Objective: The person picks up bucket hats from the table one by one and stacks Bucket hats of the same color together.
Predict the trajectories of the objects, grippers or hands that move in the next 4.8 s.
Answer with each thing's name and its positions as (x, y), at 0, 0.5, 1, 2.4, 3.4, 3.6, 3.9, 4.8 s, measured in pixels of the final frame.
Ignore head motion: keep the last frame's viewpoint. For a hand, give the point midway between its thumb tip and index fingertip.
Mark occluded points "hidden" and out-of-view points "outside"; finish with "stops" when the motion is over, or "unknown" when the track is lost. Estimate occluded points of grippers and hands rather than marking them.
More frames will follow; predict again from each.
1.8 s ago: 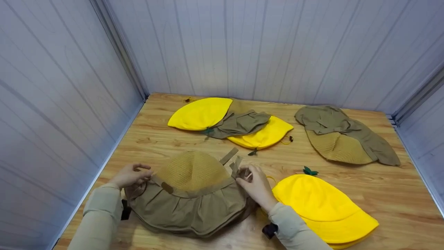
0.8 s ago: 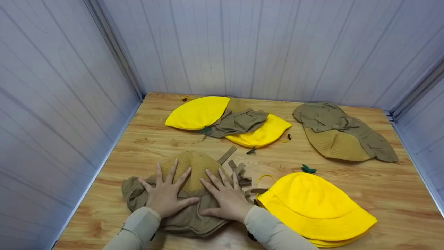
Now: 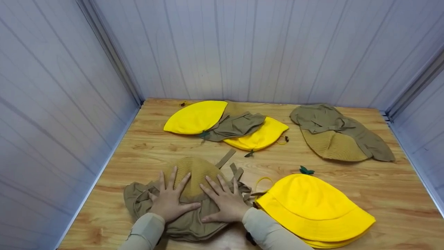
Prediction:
khaki bucket hat with woven crown and bow: (339, 133) (339, 133) (339, 133) (338, 134) (310, 132) (296, 133) (282, 137) (260, 144)
right hand: (198, 200) (198, 200) (216, 177) (333, 148) (311, 136) (304, 140) (295, 150) (282, 164)

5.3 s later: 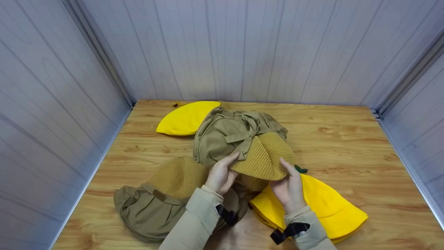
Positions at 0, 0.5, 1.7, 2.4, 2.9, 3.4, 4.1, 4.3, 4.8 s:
khaki bucket hat with woven crown and bow: (244, 142) (249, 144) (259, 157) (258, 163) (256, 160) (253, 152) (248, 143) (244, 139) (240, 136)
left hand: (240, 149) (246, 150) (220, 139) (232, 163) (232, 160) (231, 156) (227, 148) (224, 146) (223, 144)
right hand: (276, 154) (274, 154) (288, 155) unknown

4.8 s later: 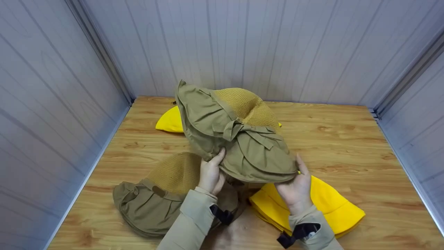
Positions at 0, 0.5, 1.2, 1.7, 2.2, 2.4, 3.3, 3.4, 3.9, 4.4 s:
khaki bucket hat with woven crown and bow: (237, 132) (240, 137) (226, 153) (202, 167) (174, 177) (177, 184) (181, 188) stops
left hand: (221, 141) (226, 143) (170, 140) (139, 158) (107, 170) (108, 180) (196, 165) (198, 168) (199, 171) unknown
right hand: (288, 147) (276, 153) (267, 159) (247, 167) (230, 175) (227, 182) (206, 196) (206, 198) stops

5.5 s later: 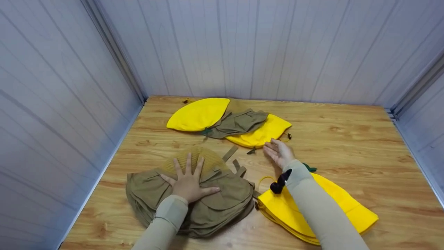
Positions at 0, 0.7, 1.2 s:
right hand: (269, 138) (269, 140) (272, 129)

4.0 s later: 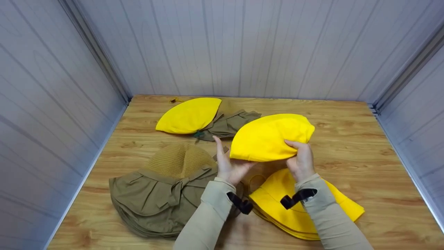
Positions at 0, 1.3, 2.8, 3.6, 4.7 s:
yellow bucket hat: (271, 138) (266, 156) (238, 130) (259, 136) (311, 191)
left hand: (231, 132) (251, 150) (241, 138) (230, 129) (265, 177)
right hand: (287, 135) (280, 142) (282, 138) (296, 146) (350, 190)

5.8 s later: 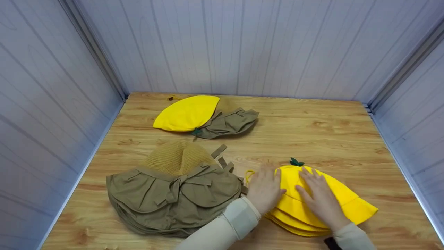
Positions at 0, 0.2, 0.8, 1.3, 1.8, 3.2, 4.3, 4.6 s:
khaki bucket hat with woven crown: (228, 120) (228, 120) (228, 120) (228, 120) (233, 116) (265, 122) (292, 129) (302, 131)
yellow bucket hat: (187, 114) (187, 114) (187, 114) (187, 114) (187, 114) (221, 129) (235, 136) (233, 138)
left hand: (277, 179) (283, 187) (280, 187) (251, 123) (216, 123) (253, 134) (249, 146) (255, 147)
right hand: (296, 178) (283, 177) (279, 180) (278, 179) unknown

